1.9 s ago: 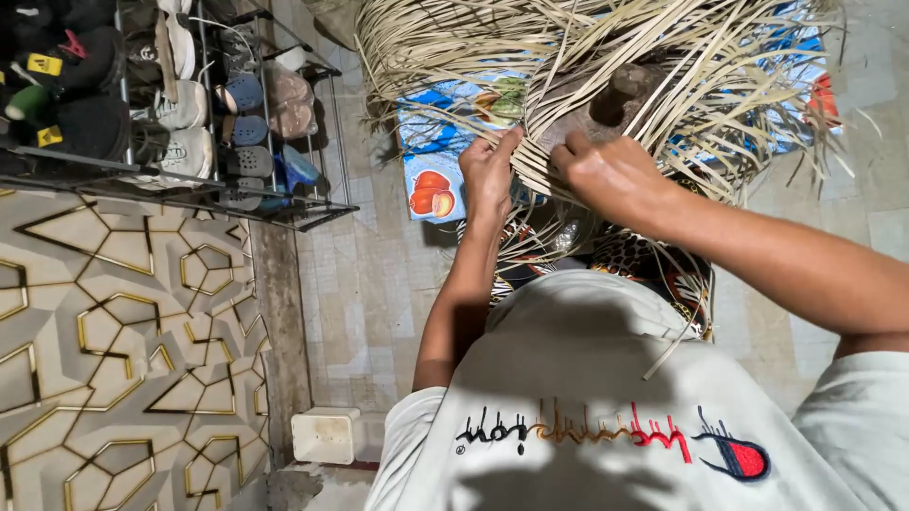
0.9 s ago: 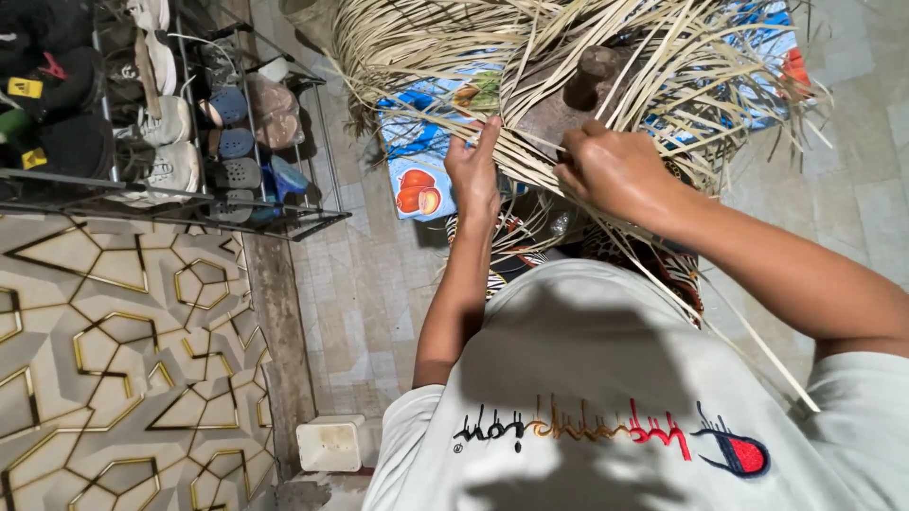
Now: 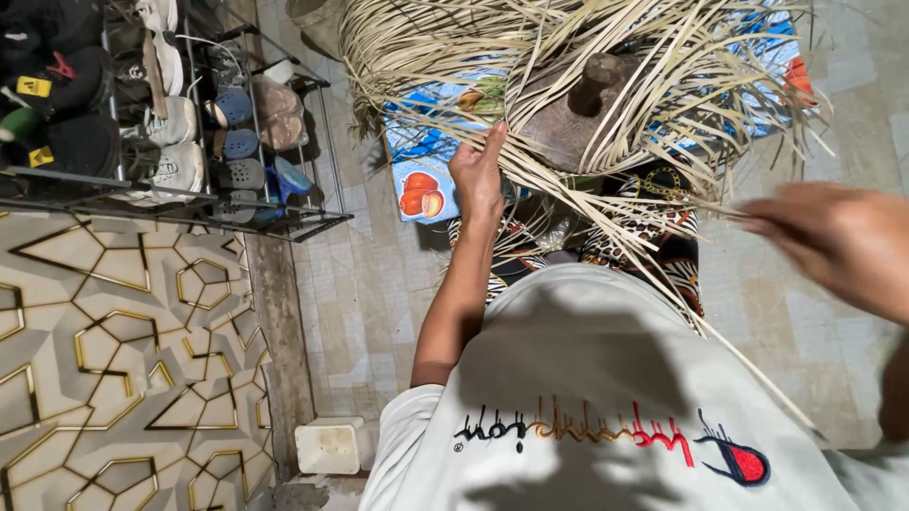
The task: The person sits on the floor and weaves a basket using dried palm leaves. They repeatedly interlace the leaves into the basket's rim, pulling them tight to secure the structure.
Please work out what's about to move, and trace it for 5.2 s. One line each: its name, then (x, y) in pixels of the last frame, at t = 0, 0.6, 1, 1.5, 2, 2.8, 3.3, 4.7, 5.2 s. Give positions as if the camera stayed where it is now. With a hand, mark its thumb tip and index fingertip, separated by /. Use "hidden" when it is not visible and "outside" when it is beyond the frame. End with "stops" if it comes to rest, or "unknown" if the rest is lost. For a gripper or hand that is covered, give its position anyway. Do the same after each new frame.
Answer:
partly woven palm leaf basket: (582, 97) (583, 96) (583, 96) (583, 96) (583, 96) (583, 96) (592, 89) (588, 79) (588, 79)
thin palm leaf sliver: (689, 206) (811, 232) (811, 229) (740, 228) (658, 226) (292, 331) hidden hidden hidden
left hand: (501, 125)/(492, 153) (735, 226)/(757, 196) (771, 225)/(777, 219) (682, 155)/(709, 164) (616, 232)/(645, 222) (278, 335)/(272, 325) (431, 263)/(429, 255) (510, 124)/(493, 139) (507, 124)/(484, 163)
right hand: (750, 231)/(731, 211) (842, 239)/(838, 234) (851, 249)/(843, 236) (786, 248)/(781, 246) (675, 244)/(661, 237) (710, 142)/(707, 132) (550, 157)/(539, 145) (547, 112)/(538, 88) (554, 109)/(535, 100)

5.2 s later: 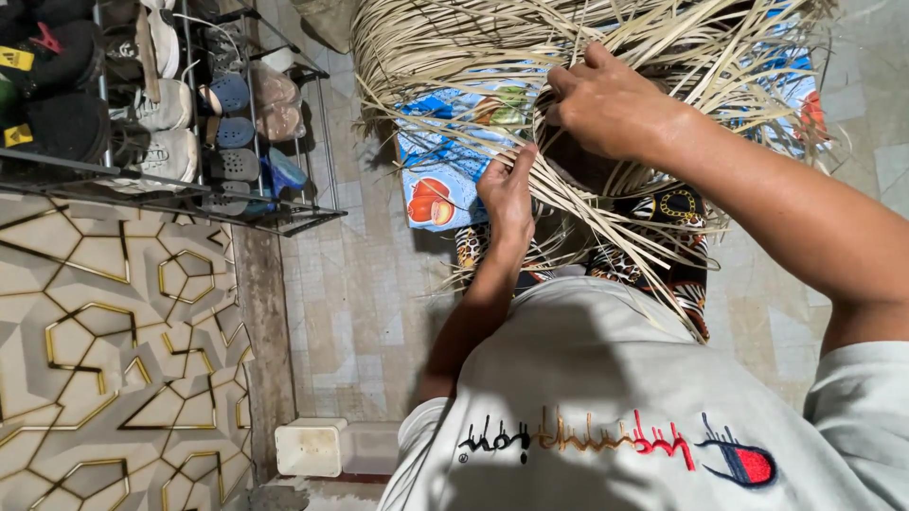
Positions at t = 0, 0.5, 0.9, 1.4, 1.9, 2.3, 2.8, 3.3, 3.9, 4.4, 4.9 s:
partly woven palm leaf basket: (608, 102) (606, 103) (606, 107) (609, 105) (607, 104) (608, 113) (603, 120) (600, 114) stops
left hand: (530, 146)/(502, 183) (532, 149)/(528, 158) (532, 153)/(532, 157) (530, 155)/(518, 174) (526, 148)/(519, 165) (526, 144)/(512, 152) (526, 167)/(517, 173) (507, 171)/(509, 168) (509, 172)/(513, 176) (503, 169)/(510, 169) (508, 167)/(499, 158)
right hand: (580, 135)/(560, 124) (503, 137)/(507, 116) (399, 38)/(369, 55) (513, 141)/(519, 128) (525, 143)/(523, 150) (473, 278)/(476, 279) (470, 285)/(472, 282) (580, 162)/(567, 147) (532, 156)/(497, 117) (501, 155)/(488, 140) (499, 151)/(500, 149)

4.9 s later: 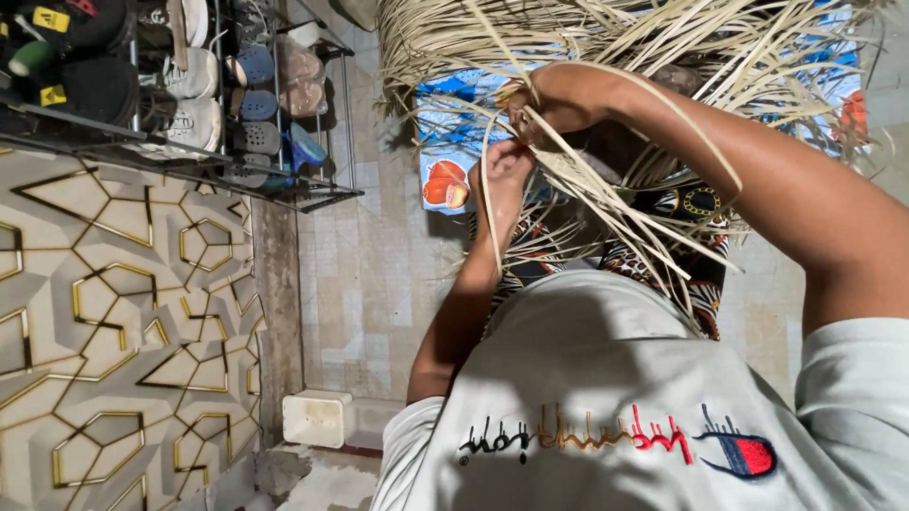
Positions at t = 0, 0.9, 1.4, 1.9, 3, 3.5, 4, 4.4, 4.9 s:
left hand: (532, 155)/(524, 146) (532, 150)/(531, 148) (531, 156)/(528, 154) (536, 153)/(544, 148) (539, 159)/(544, 157) (549, 143)/(544, 146) (552, 146)/(542, 144) (544, 159)/(545, 137) (546, 142)/(547, 150)
right hand: (524, 138)/(526, 136) (533, 128)/(526, 130) (541, 148)/(540, 146) (520, 128)/(528, 128) (561, 132)/(550, 129) (529, 127)/(528, 123) (538, 137)/(541, 124) (546, 132)/(544, 127) (565, 143)/(567, 142)

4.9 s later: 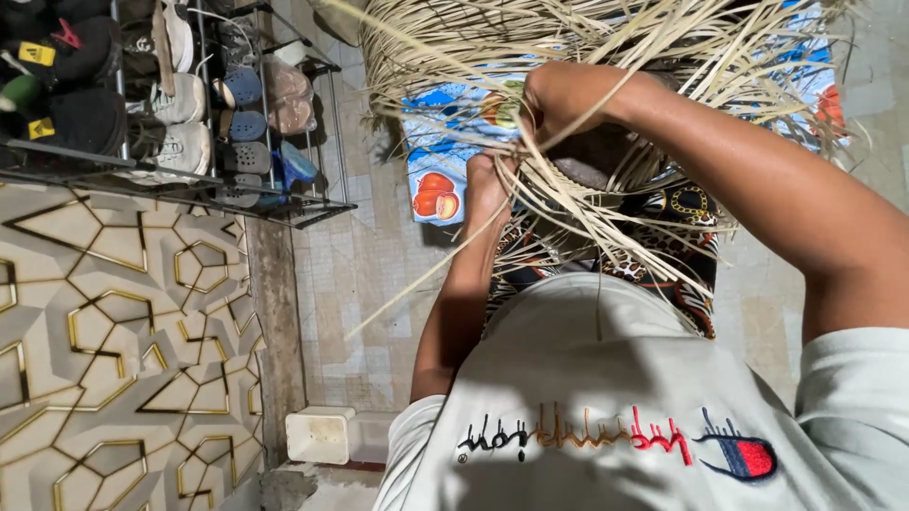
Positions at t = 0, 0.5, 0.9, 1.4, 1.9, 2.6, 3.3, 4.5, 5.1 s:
partly woven palm leaf basket: (611, 108) (610, 107) (608, 104) (606, 107) (611, 106) (604, 105) (601, 107) (597, 102) (593, 102)
left hand: (523, 146)/(525, 153) (523, 148)/(522, 145) (528, 140)/(524, 142) (522, 138)/(518, 141) (498, 141)/(504, 130) (415, 72)/(464, 105) (516, 128)/(517, 140) (527, 143)/(504, 158) (525, 136)/(520, 133)
right hand: (538, 146)/(540, 145) (520, 132)/(515, 125) (516, 137)/(514, 124) (499, 104)/(504, 102) (508, 167)/(512, 143) (685, 323)/(649, 317) (764, 276)/(728, 319) (479, 123)/(503, 109) (518, 131)/(532, 130)

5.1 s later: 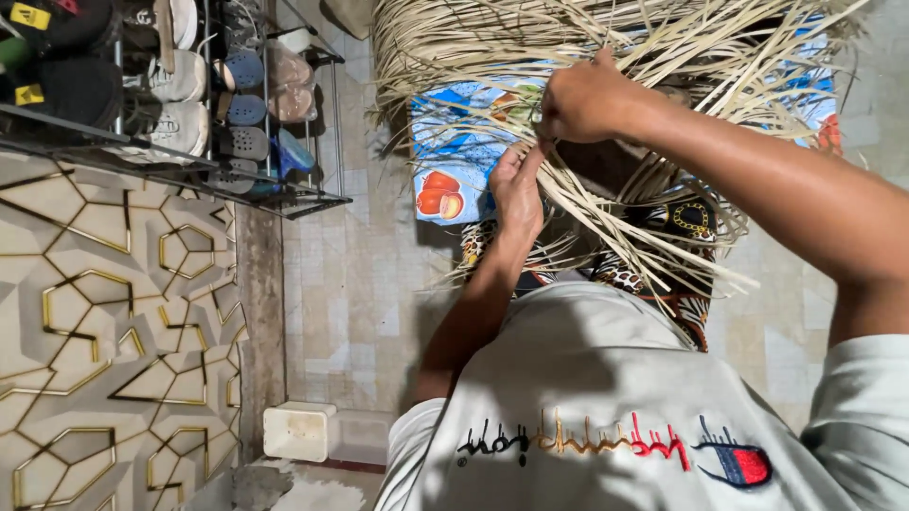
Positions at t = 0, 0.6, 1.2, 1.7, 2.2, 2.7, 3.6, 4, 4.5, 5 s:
left hand: (545, 142)/(538, 139) (540, 145)/(535, 150) (538, 144)/(524, 151) (538, 143)/(530, 148) (524, 162)/(522, 163) (519, 163)/(523, 163) (520, 163)/(519, 167) (519, 162)/(515, 172) (522, 164)/(516, 157) (530, 161)/(529, 157)
right hand: (541, 136)/(554, 136) (535, 136)/(539, 143) (467, 288)/(473, 287) (476, 292)/(456, 275) (471, 281)/(471, 278) (609, 175)/(620, 172) (539, 68)/(527, 89) (514, 155)/(524, 147) (516, 156)/(513, 152) (540, 166)/(541, 161)

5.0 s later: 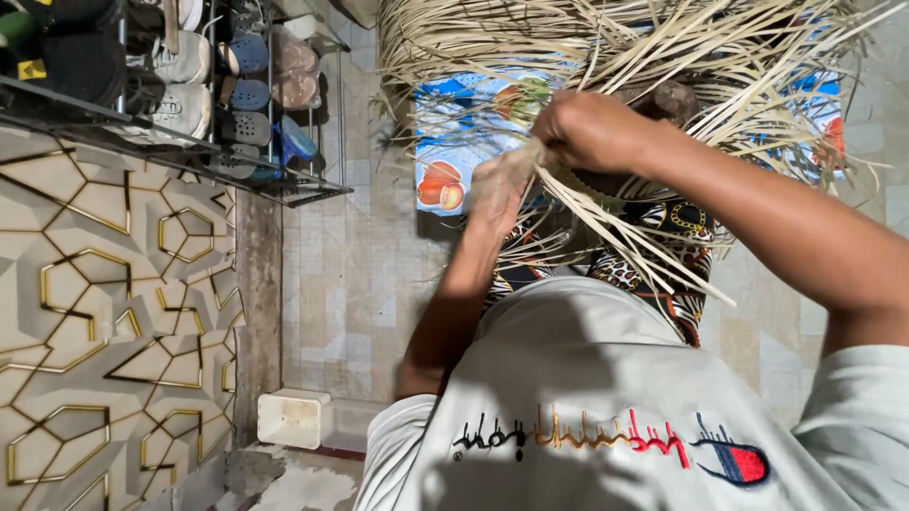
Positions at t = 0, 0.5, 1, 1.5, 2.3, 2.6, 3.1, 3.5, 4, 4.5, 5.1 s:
left hand: (535, 152)/(535, 149) (534, 149)/(534, 156) (535, 151)/(532, 159) (532, 150)/(534, 155) (531, 147)/(517, 159) (540, 148)/(542, 147) (541, 145)/(518, 165) (543, 143)/(534, 151) (553, 150)/(544, 139) (529, 148)/(521, 158) (544, 144)/(534, 142)
right hand: (546, 157)/(547, 152) (514, 141)/(530, 133) (557, 157)/(545, 153) (534, 148)/(526, 140) (535, 149)/(534, 145) (545, 135)/(545, 128) (540, 133)/(538, 128) (531, 134)/(527, 126) (529, 127)/(524, 124) (536, 149)/(539, 144) (542, 128)/(537, 118)

